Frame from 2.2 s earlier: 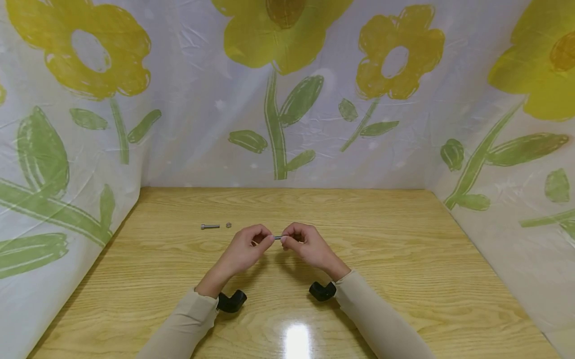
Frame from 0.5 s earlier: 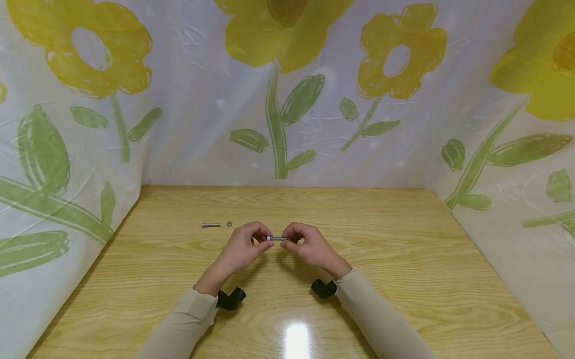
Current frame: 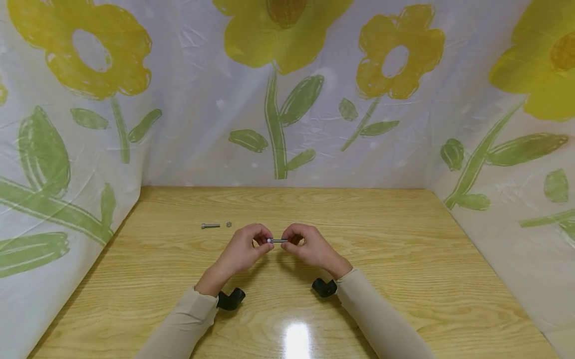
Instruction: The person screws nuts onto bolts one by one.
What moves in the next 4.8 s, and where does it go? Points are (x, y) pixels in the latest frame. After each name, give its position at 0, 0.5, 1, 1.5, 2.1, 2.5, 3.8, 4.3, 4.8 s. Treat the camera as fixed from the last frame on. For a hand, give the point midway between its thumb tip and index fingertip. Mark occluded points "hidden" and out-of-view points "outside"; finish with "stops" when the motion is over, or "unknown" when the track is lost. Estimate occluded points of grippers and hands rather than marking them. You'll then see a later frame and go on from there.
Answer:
silver bolt: (278, 240) (280, 233) (281, 224) stops
silver hex nut: (271, 240) (274, 234) (275, 225) (274, 221) (274, 222) (274, 222) hidden (273, 224) (273, 224)
left hand: (268, 243) (271, 237) (271, 227) (269, 224) (269, 224) (268, 224) (268, 230) (266, 233) (259, 236)
right hand: (277, 243) (280, 236) (280, 227) (278, 223) (277, 224) (278, 224) (281, 228) (281, 230) (275, 233)

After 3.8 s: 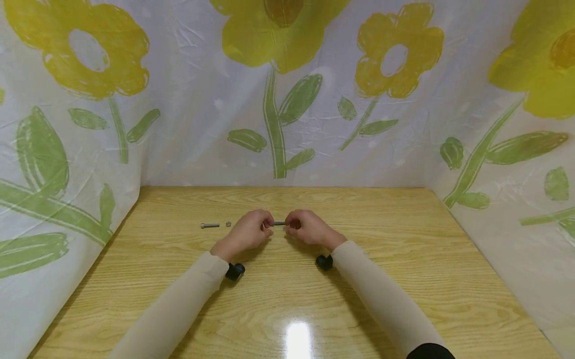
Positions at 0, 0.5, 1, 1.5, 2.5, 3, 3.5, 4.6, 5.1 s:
left hand: (268, 229) (265, 233) (259, 236) (247, 237) (224, 232) (212, 229) (203, 225) (199, 227) (196, 224)
right hand: (280, 227) (280, 229) (274, 233) (265, 233) (249, 229) (245, 227) (240, 226) (231, 228) (226, 225)

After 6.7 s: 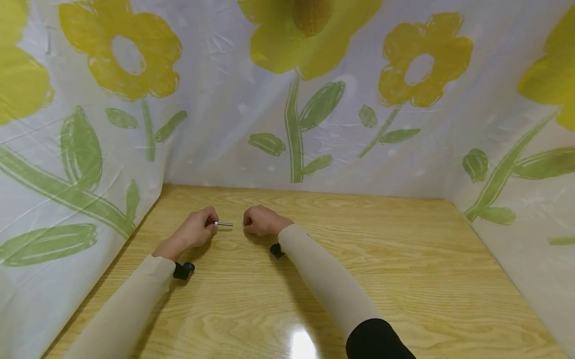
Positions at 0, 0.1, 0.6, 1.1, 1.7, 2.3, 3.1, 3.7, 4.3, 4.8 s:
silver bolt: (224, 224) (223, 224) (229, 224) (246, 228) (265, 235) (280, 236) (288, 236) stops
silver hex nut: (245, 227) (246, 227) (251, 226) (268, 228) (284, 235) (295, 238) stops
left hand: (212, 224) (212, 224) (218, 225) (236, 228) (254, 235) (270, 236) (277, 236) stops
right hand: (239, 228) (240, 228) (246, 226) (263, 229) (278, 235) (289, 239) stops

